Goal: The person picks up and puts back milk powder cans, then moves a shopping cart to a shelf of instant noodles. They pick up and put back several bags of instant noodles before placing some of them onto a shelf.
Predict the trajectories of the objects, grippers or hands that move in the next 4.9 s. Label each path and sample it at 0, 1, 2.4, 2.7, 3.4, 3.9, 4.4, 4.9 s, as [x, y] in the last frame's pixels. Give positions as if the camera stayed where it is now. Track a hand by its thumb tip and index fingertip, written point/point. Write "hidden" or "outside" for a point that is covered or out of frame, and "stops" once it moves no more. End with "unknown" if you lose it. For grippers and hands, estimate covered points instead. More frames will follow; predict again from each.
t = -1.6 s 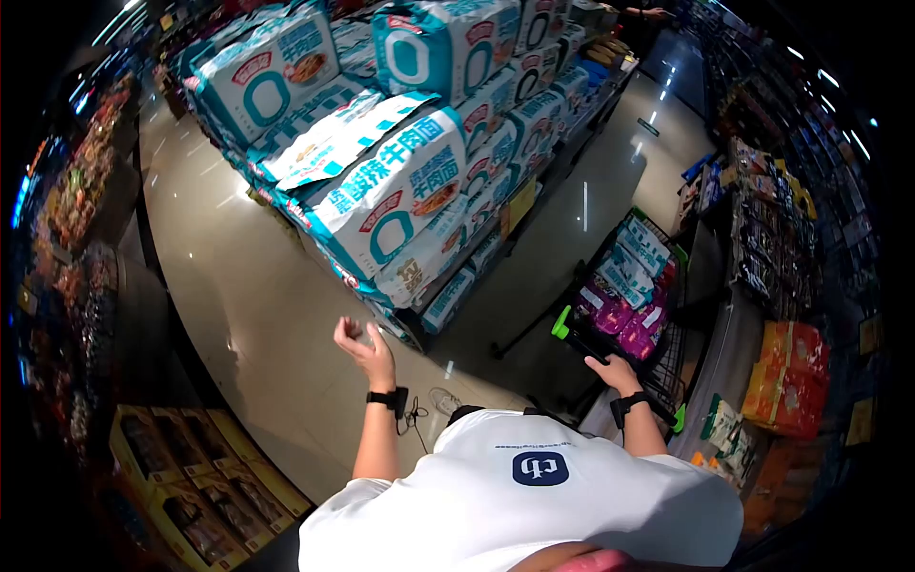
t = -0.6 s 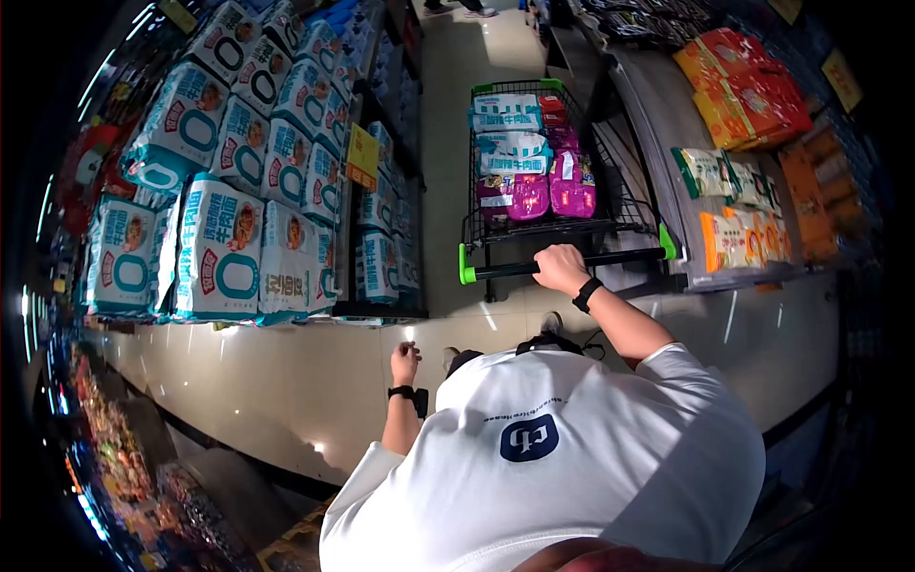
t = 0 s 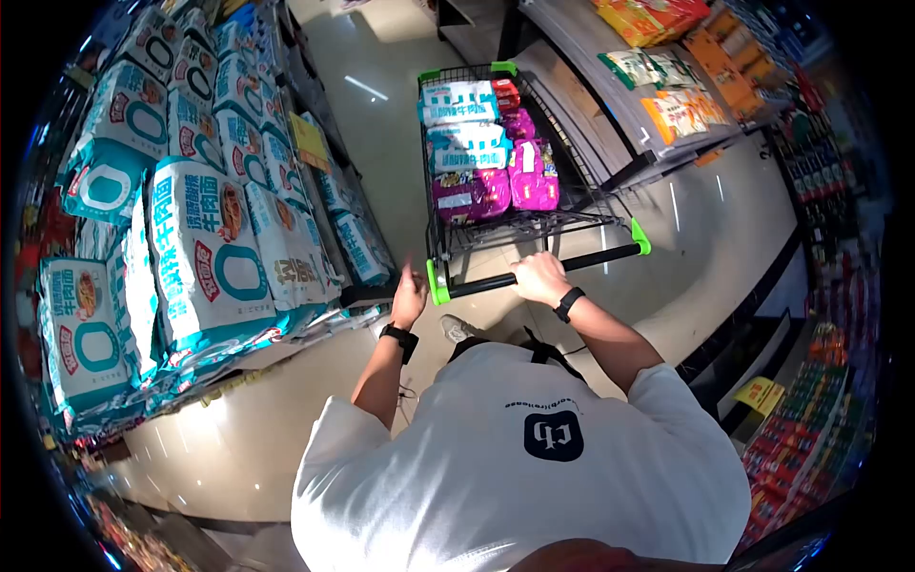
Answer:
black wire shopping cart with green corners: [515, 174] [573, 313] [595, 414] [350, 541] stops
teal and white instant noodle multipack: [459, 103] [459, 103] [459, 103] [548, 328] [540, 343] [440, 298] [308, 219] [214, 136]
left hand: [421, 280]/[413, 253] [499, 395]/[503, 388] [524, 325]/[523, 304] [523, 354]/[528, 333] [514, 398]/[508, 391] [316, 430]/[340, 353] [217, 496]/[211, 439] [132, 457]/[128, 394]
right hand: [517, 281]/[520, 273] [595, 422]/[618, 414] [588, 442]/[601, 437] [559, 327]/[556, 336] [548, 344]/[552, 339] [354, 465]/[367, 461] outside/[135, 521] [199, 533]/[92, 372]

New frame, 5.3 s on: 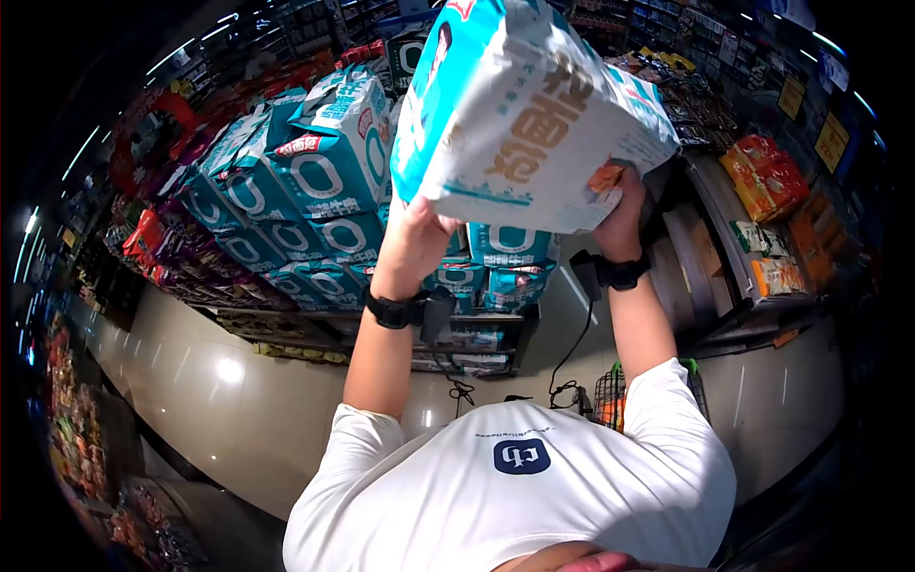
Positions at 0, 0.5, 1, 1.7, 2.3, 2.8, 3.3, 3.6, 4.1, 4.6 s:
teal and white instant noodle multipack: [529, 117] [474, 105] [499, 69] [442, 104] [411, 131] [414, 130] [527, 192] stops
left hand: [418, 194]/[439, 145] [440, 183]/[388, 142] [483, 188]/[445, 155] [386, 159]/[349, 125] [455, 195]/[401, 155] [449, 203]/[402, 170] [453, 345]/[450, 329] [467, 419]/[474, 412] [531, 421]/[531, 416] [637, 444]/[640, 426]
right hand: [633, 163]/[604, 143] [564, 74]/[572, 52] [536, 109]/[570, 60] [527, 61]/[525, 42] [437, 74]/[440, 76] [504, 91]/[497, 84] [632, 352]/[633, 348] [650, 477]/[646, 475] [664, 488]/[660, 488] [665, 481]/[678, 482]

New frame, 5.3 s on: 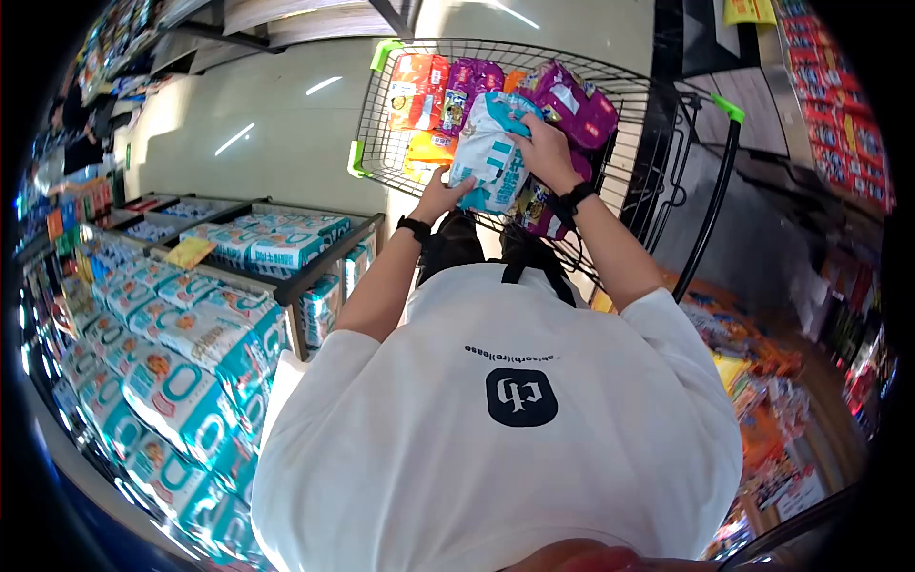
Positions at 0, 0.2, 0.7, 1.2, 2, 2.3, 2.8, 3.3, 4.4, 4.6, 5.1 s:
teal and white instant noodle multipack: [493, 152] [478, 124] [305, 165] [123, 310] [84, 414] [135, 460] [147, 459] [153, 466] [148, 459] [147, 456] [156, 446]
left hand: [473, 177]/[450, 167] [405, 170]/[453, 165] [277, 260]/[288, 216] [183, 403]/[157, 397] [112, 442]/[123, 481] [143, 473]/[149, 533] [163, 426]/[164, 492] [160, 424]/[159, 486] [174, 429]/[176, 478] [170, 428]/[175, 473] [204, 429]/[200, 469]
right hand: [509, 131]/[520, 124] [516, 124]/[526, 112] [415, 187]/[412, 148] [99, 294]/[109, 279] [72, 389]/[47, 370] [89, 435]/[83, 426] [102, 435]/[77, 425] [110, 452]/[108, 462] [132, 407]/[113, 399] [135, 407]/[115, 401] [130, 367]/[112, 355]

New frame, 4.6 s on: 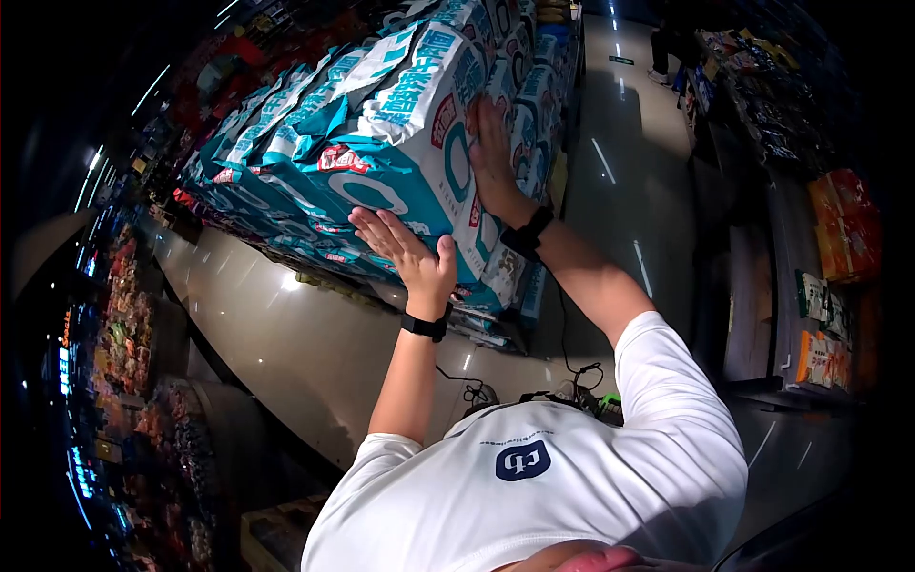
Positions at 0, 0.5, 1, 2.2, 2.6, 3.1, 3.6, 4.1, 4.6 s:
black wire shopping cart with green corners: [609, 408] [609, 408] [602, 505] [506, 519] [472, 508] [379, 490] [332, 468] [314, 441] [308, 432]
teal and white instant noodle multipack: [400, 136] [416, 170] [416, 170] [416, 170] [416, 170] [416, 170] [416, 170] hidden hidden
left hand: [449, 230]/[377, 204] [433, 276]/[380, 254] [405, 399]/[410, 393] [320, 420]/[321, 420] [310, 358]/[313, 356] [286, 354]/[285, 352] [276, 341]/[280, 340] [279, 331]/[283, 332] [271, 362]/[281, 363]
right hand: [473, 143]/[485, 100] [532, 171]/[547, 134] [561, 499]/[576, 500] [468, 508]/[477, 516] [423, 491]/[431, 497] [329, 454]/[340, 460] [281, 424]/[287, 426] [255, 399]/[261, 403] [245, 390]/[250, 395]

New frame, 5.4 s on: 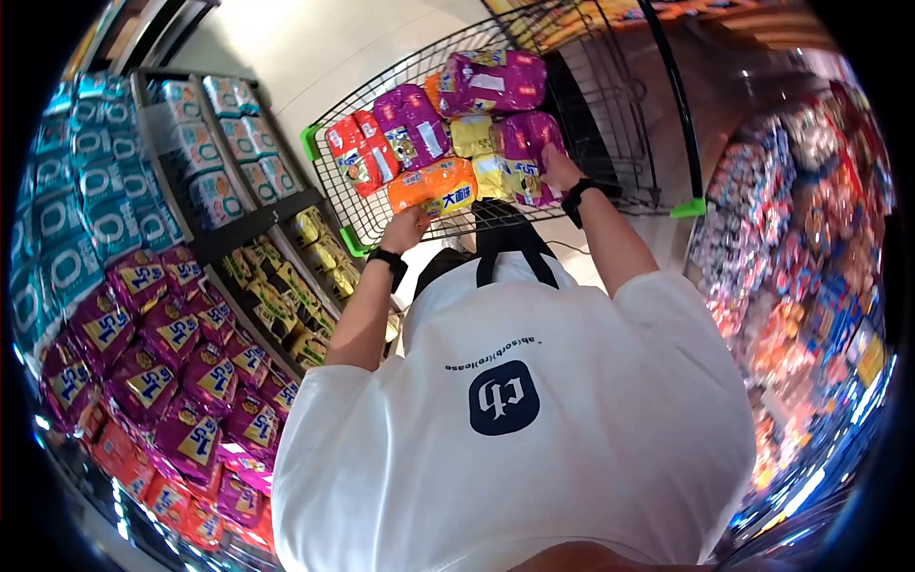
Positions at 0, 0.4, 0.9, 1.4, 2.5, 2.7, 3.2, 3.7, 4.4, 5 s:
purple instant noodle multipack: [530, 154] [543, 180] [565, 227] [438, 296] [219, 487] [213, 464] [217, 494] [216, 476] stops
purple instant noodle multipack: [493, 82] [493, 82] [493, 82] [493, 82] [493, 82] [493, 82] [493, 82] [493, 82] [493, 82] [513, 135]
left hand: [433, 222]/[428, 208] [529, 166]/[550, 148] [549, 224]/[540, 216] [376, 449]/[334, 431] [260, 521]/[247, 529] [244, 507]/[233, 503] [243, 529]/[228, 545] [286, 529]/[282, 538] [383, 375]/[386, 369] [555, 193]/[523, 166]
right hand: [536, 169]/[543, 148] [559, 197]/[556, 191] [613, 225]/[634, 193] [497, 291]/[493, 249] [273, 506]/[239, 505] [261, 482]/[223, 473] [260, 500]/[224, 506] [289, 474]/[262, 476] [503, 289]/[500, 275] [587, 181]/[601, 163]

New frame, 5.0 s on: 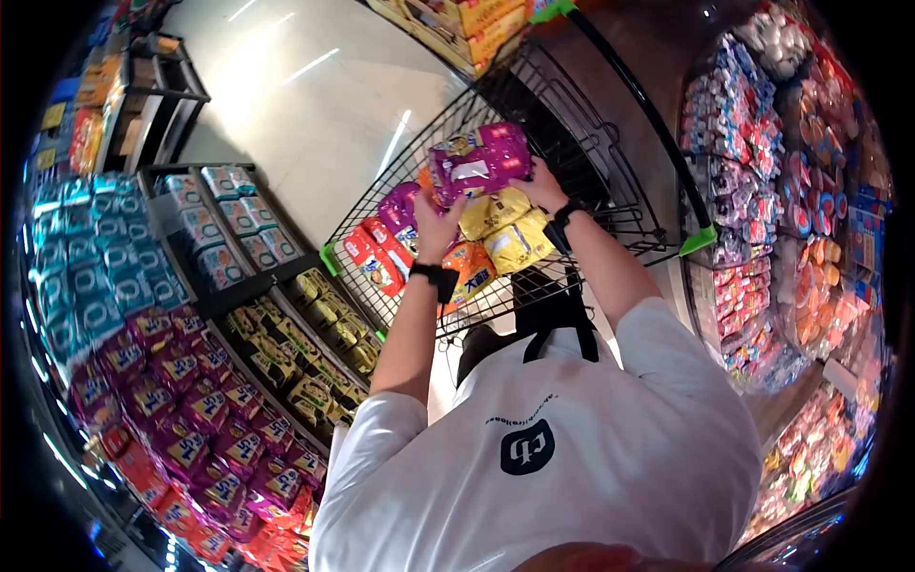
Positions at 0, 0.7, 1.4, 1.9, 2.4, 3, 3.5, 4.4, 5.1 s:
purple instant noodle multipack: [479, 162] [423, 192] [280, 345] [262, 470] [220, 479] [241, 477] [241, 492] [237, 527] [250, 513]
left hand: [463, 198]/[428, 182] [372, 229]/[386, 239] [282, 473]/[245, 451] [302, 539]/[287, 520] outside unknown
right hand: [509, 176]/[526, 153] [462, 218]/[471, 145] [258, 370]/[261, 345] [238, 517]/[214, 482] [240, 528]/[234, 521] [242, 510]/[245, 515] [234, 503]/[238, 505] [253, 551]/[225, 536] [256, 522]/[230, 526]

